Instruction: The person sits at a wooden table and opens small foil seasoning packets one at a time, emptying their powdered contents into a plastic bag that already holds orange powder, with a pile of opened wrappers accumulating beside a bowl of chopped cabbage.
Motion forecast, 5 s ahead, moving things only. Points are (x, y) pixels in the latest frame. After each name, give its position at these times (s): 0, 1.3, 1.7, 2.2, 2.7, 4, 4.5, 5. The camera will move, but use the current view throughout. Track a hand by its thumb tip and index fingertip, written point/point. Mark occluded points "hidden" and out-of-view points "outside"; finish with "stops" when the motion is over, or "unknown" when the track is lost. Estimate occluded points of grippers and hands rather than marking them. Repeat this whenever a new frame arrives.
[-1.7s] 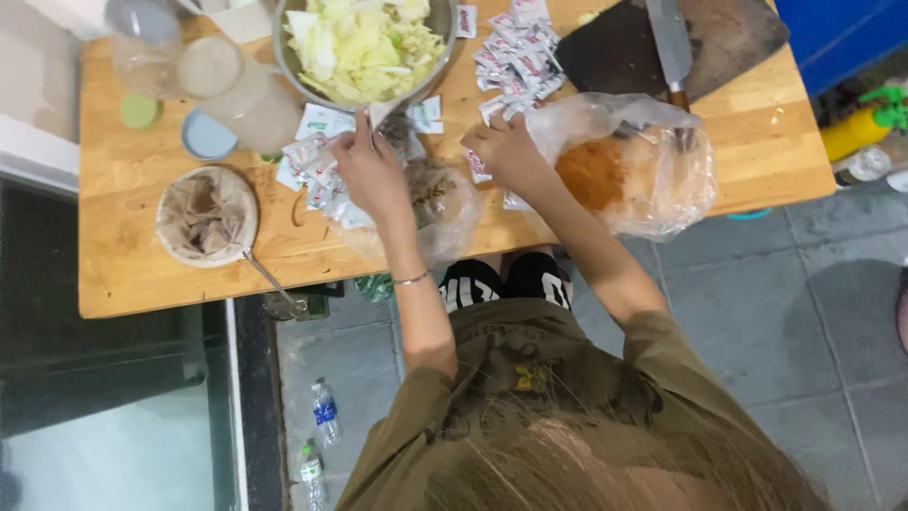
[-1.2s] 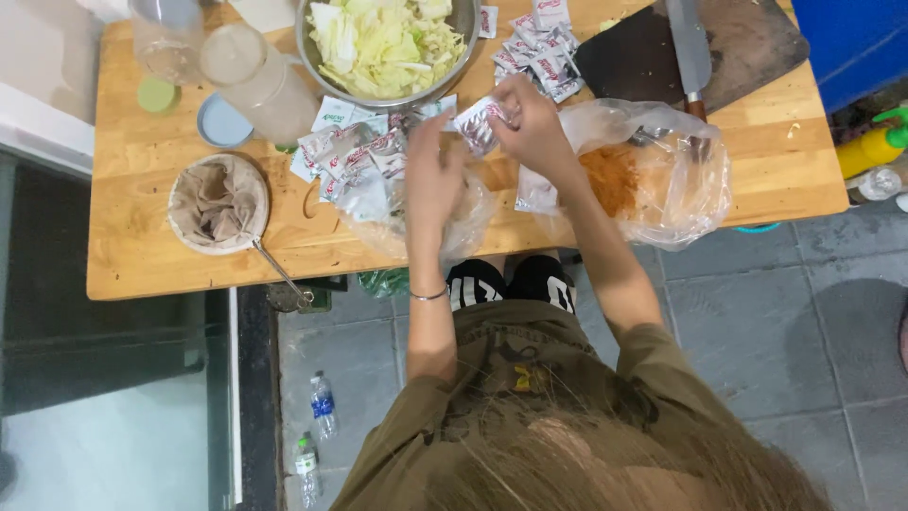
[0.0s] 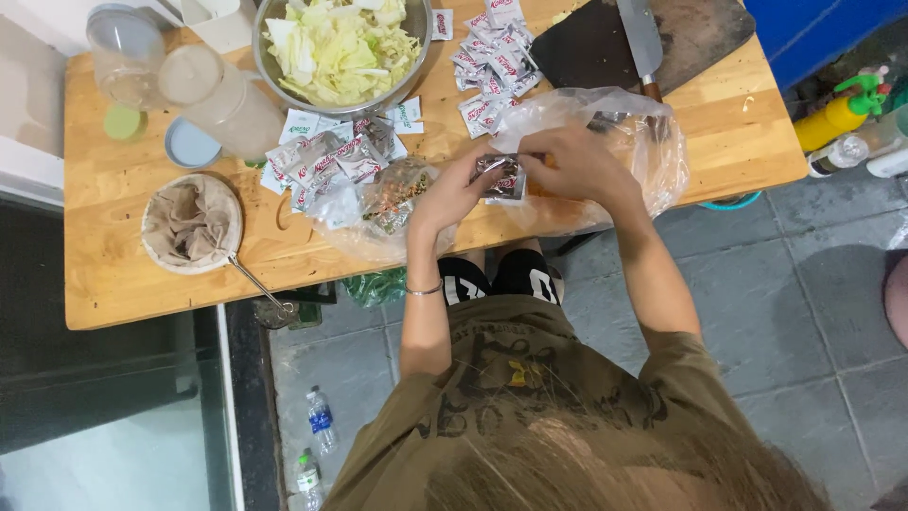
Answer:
silver foil seasoning packet with red print: (501, 177) (544, 164) (485, 181) (500, 180) (568, 179) (588, 158) (603, 139) (608, 152)
left hand: (498, 172)/(501, 161) (426, 128)/(436, 114) (428, 129)/(438, 116) (499, 164)/(505, 160) (581, 154)/(572, 152) (570, 124)/(561, 134) (590, 114)/(588, 104) (600, 155)/(595, 145)
right hand: (525, 160)/(526, 156) (535, 143)/(530, 142) (498, 160)/(498, 161) (510, 169)/(521, 169) (588, 164)/(593, 158) (594, 158)/(607, 163) (617, 147)/(624, 144) (621, 153)/(623, 144)

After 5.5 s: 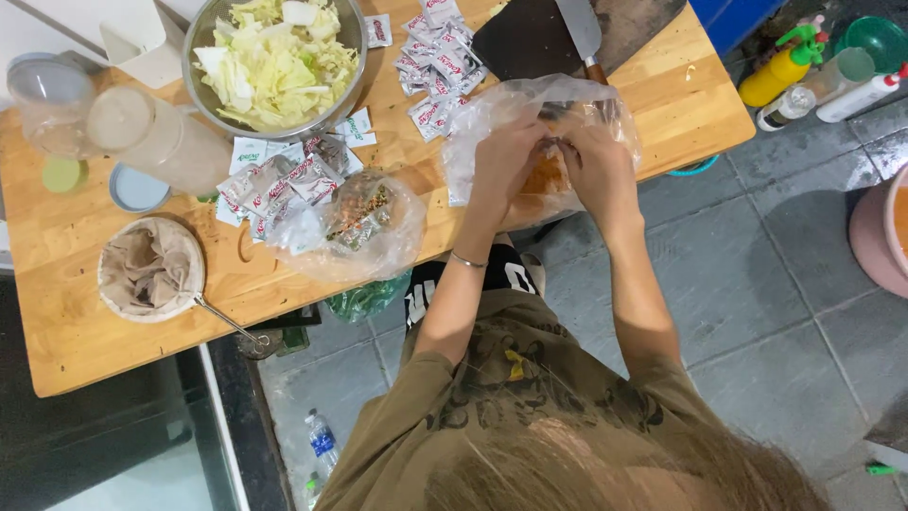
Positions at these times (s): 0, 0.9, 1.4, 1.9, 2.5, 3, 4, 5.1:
silver foil seasoning packet with red print: (550, 143) (548, 148) (476, 141) (257, 177) hidden hidden hidden hidden
silver foil seasoning packet with red print: (430, 116) (430, 116) (430, 116) (415, 121) (415, 117) (402, 163) (445, 131) (436, 133)
left hand: (549, 145)/(545, 140) (531, 148)/(534, 142) (481, 124)/(483, 112) (298, 197)/(276, 159) (377, 145)/(371, 125) (383, 155)/(382, 156) (325, 181)/(318, 160) (333, 176)/(327, 157)
right hand: (564, 142)/(563, 133) (562, 148)/(567, 144) (545, 138)/(549, 114) (423, 134)/(410, 119) (415, 137)/(411, 104) (416, 148)/(419, 145) (435, 121)/(438, 123) (441, 128)/(443, 130)

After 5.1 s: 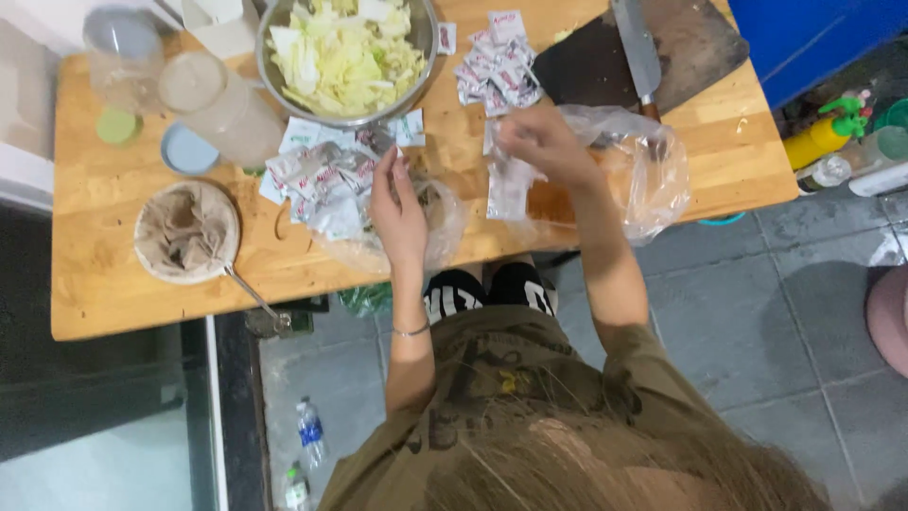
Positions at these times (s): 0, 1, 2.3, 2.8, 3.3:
silver foil seasoning packet with red print: (501, 142) (482, 184) (575, 196) (583, 188) (581, 182)
left hand: (399, 168)/(394, 148) (449, 159)/(443, 132) (575, 169)/(572, 159) (568, 155)/(559, 164) (554, 151)/(545, 163)
right hand: (508, 137)/(510, 140) (499, 166)/(507, 164) (584, 178)/(590, 171) (598, 181)/(602, 176) (586, 196)/(591, 187)

